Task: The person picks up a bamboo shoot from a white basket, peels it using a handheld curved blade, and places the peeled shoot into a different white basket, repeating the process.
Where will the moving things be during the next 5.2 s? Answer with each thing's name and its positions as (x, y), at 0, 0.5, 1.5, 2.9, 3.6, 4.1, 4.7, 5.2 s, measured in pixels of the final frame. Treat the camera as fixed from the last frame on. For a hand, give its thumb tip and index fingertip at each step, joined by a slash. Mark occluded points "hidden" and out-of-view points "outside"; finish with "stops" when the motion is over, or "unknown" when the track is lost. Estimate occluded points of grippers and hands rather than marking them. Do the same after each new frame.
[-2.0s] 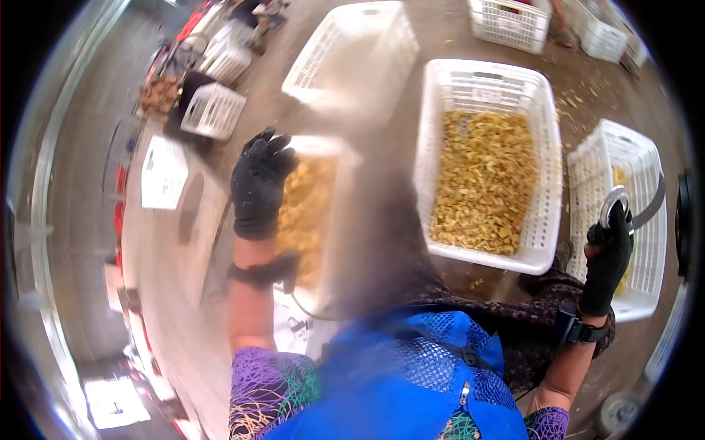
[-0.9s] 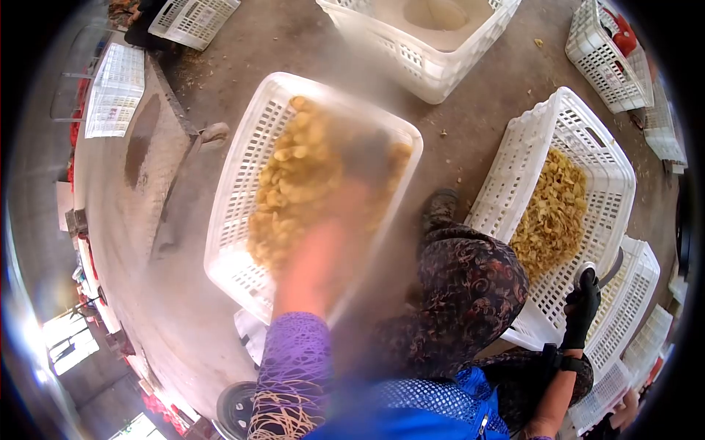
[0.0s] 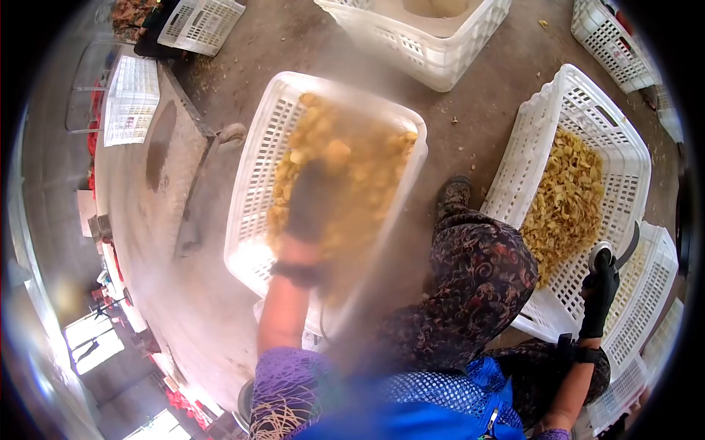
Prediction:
curved peeling knife with round metal scraper: (611, 258) (613, 261) (646, 320) (629, 302) (624, 310) (613, 304) (612, 270) (612, 302)
yellow bamboo shoot: (336, 154) (343, 156) (624, 310) (598, 306) (603, 326) (598, 324) (591, 305) (592, 295)
left hand: (335, 165)/(334, 153) (330, 172)/(354, 154) (601, 340)/(616, 328) (577, 339)/(581, 330) (583, 345)/(597, 343) (584, 345)/(597, 335) (572, 323)/(582, 316) (577, 313)/(584, 302)
right hand: (604, 251)/(600, 253) (607, 254)/(603, 254) (634, 325)/(636, 319) (618, 309)/(616, 299) (617, 316)/(609, 310) (606, 308)/(606, 301) (605, 268)/(606, 264) (608, 304)/(615, 297)

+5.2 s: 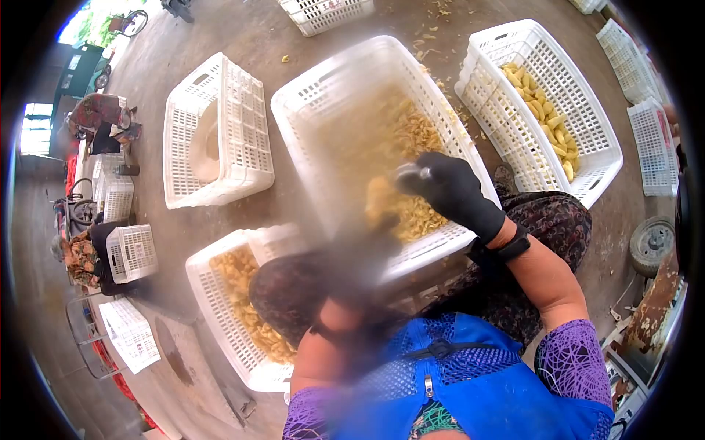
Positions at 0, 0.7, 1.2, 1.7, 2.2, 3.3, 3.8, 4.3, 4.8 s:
curved peeling knife with round metal scraper: (413, 172) (419, 178) (428, 151) (416, 179) (428, 161) (437, 153) (441, 149) (441, 148) (426, 165)
yellow bamboo shoot: (379, 199) (389, 196) (382, 202) (385, 202) (387, 203) (402, 205) (403, 204) (403, 197) (410, 218)
left hand: (379, 225)/(385, 209) (400, 229)/(406, 205) (387, 235)/(391, 214) (398, 229)/(400, 207) (392, 231)/(391, 210) (399, 236)/(403, 229) (402, 235)/(408, 228) (397, 225)/(402, 214) (420, 227)/(420, 211)
right hand: (405, 180)/(412, 166) (406, 192)/(407, 190) (415, 157)/(414, 149) (408, 189)/(405, 183) (417, 169)/(416, 163) (425, 164)/(426, 158) (427, 159)/(430, 155) (435, 154)/(443, 167) (422, 166)/(421, 177)

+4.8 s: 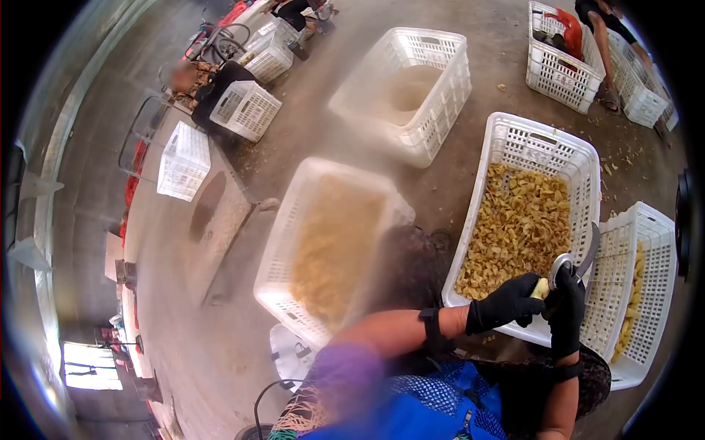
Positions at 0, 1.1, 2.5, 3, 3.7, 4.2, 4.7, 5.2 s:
curved peeling knife with round metal scraper: (574, 265) (588, 268) (572, 270) (587, 272) (573, 278) (544, 293) (556, 289) (559, 276)
yellow bamboo shoot: (540, 289) (541, 282) (538, 278) (541, 279) (543, 262) (538, 274) (543, 271) (547, 279)
left hand: (543, 301)/(546, 291) (536, 296)/(545, 289) (534, 292)/(543, 285) (531, 290)/(545, 278) (532, 273)/(543, 264) (526, 296)/(528, 294) (535, 278)/(541, 271) (536, 290)/(552, 266)
right hand: (573, 264)/(564, 270) (576, 271)/(576, 268) (563, 273)/(561, 270) (582, 268)/(579, 267) (572, 277)/(579, 279) (558, 290)/(562, 290) (558, 288)/(569, 286) (565, 284)/(570, 284)

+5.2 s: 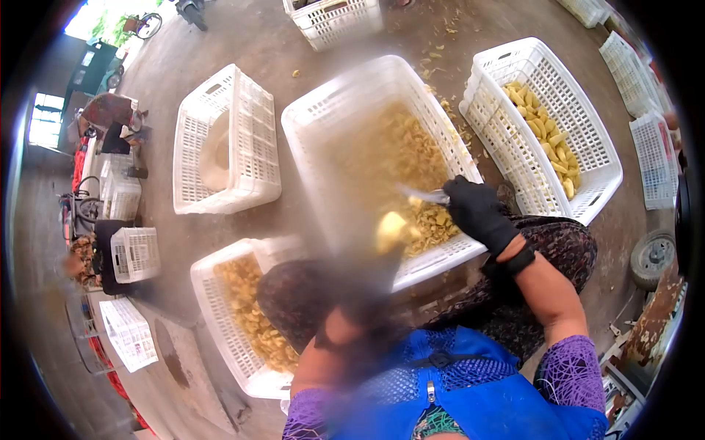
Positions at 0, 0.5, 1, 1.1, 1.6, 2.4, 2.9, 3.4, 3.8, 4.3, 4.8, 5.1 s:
curved peeling knife with round metal scraper: (431, 197) (425, 222) (438, 202) (433, 212) (429, 201) (437, 191) (427, 225) (439, 198) (424, 232) (443, 185) (445, 200) (454, 183)
yellow bamboo shoot: (391, 230) (386, 227) (391, 223) (391, 221) (389, 218) (387, 222) (387, 219) (378, 221) (380, 220) (384, 227) (399, 226) (420, 227)
left hand: (393, 246)/(382, 217) (382, 241)/(373, 212) (385, 235)/(382, 209) (387, 233)/(388, 211) (393, 233)/(393, 219) (382, 234)/(384, 214) (385, 234)/(370, 214) (377, 239)/(356, 215) (382, 234)/(371, 212) (397, 242)/(368, 215) (402, 241)/(385, 213) (424, 235)/(407, 207)
right hand: (445, 197)/(448, 193) (432, 220)/(439, 214) (435, 208)/(447, 200) (429, 217)/(442, 206) (453, 203)/(454, 198) (449, 194)/(453, 186) (449, 220)/(445, 210) (452, 203)/(454, 194) (445, 229)/(441, 220) (449, 189)/(459, 186) (447, 203)/(453, 196) (437, 202)/(437, 197)

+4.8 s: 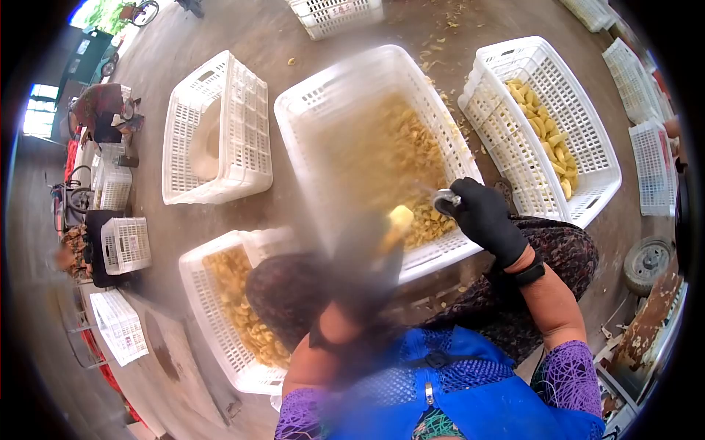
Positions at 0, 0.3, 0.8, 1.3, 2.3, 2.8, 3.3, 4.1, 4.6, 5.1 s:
curved peeling knife with round metal scraper: (444, 197) (456, 181) (467, 176) (471, 159) (437, 206) (430, 213) (422, 213) (440, 225) (436, 238) (434, 249)
yellow bamboo shoot: (397, 224) (419, 227) (424, 220) (416, 213) (403, 203) (397, 197) (398, 198) (403, 207) stops
left hand: (399, 240)/(383, 210) (423, 235)/(406, 205) (412, 232)/(410, 213) (410, 232)/(408, 213) (399, 232)/(412, 207) (404, 226)/(408, 220) (398, 227)/(404, 221) (394, 222)/(400, 204) (396, 227)/(401, 206) (396, 224)/(405, 209)
right hand: (446, 201)/(453, 193) (437, 200)/(437, 195) (455, 183)/(441, 186) (454, 167)/(457, 168) (432, 210)/(442, 200) (439, 215)/(443, 205) (431, 213)/(432, 207) (435, 244)/(437, 241) (425, 256)/(427, 255) (433, 264)/(424, 255)

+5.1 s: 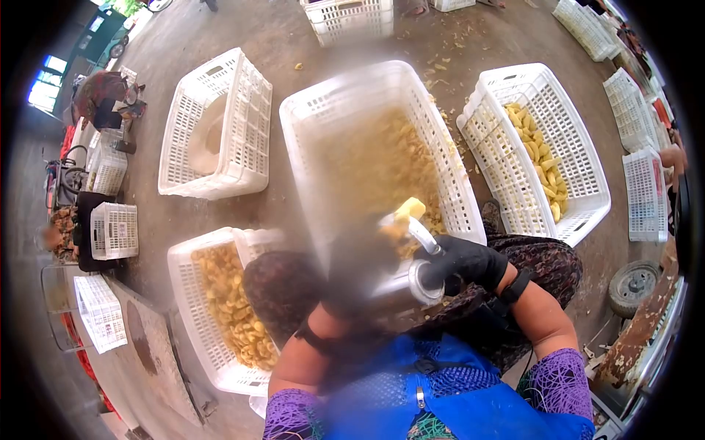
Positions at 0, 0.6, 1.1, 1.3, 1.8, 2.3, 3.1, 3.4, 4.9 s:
curved peeling knife with round metal scraper: (426, 255) (439, 228) (429, 235) (433, 234) (428, 235) (565, 218) (579, 204) (591, 199) (441, 178)
yellow bamboo shoot: (404, 216) (393, 206) (392, 213) (391, 215) (397, 219) (573, 202) (607, 180) (614, 180) hidden
left hand: (393, 228)/(402, 216) (390, 230)/(394, 210) (394, 240)/(400, 221) (390, 229)/(389, 208) (405, 238)/(407, 206) (563, 216)/(570, 192) (601, 189)/(599, 188) (612, 181)/(612, 171) (389, 232)/(379, 215)
right hand: (425, 269)/(416, 261) (433, 242)/(431, 229) (425, 244)/(430, 235) (427, 241)/(436, 232) (421, 241)/(430, 235) (568, 217)/(576, 212) (576, 205)/(579, 206) (585, 201)/(582, 201) (422, 192)/(420, 188)

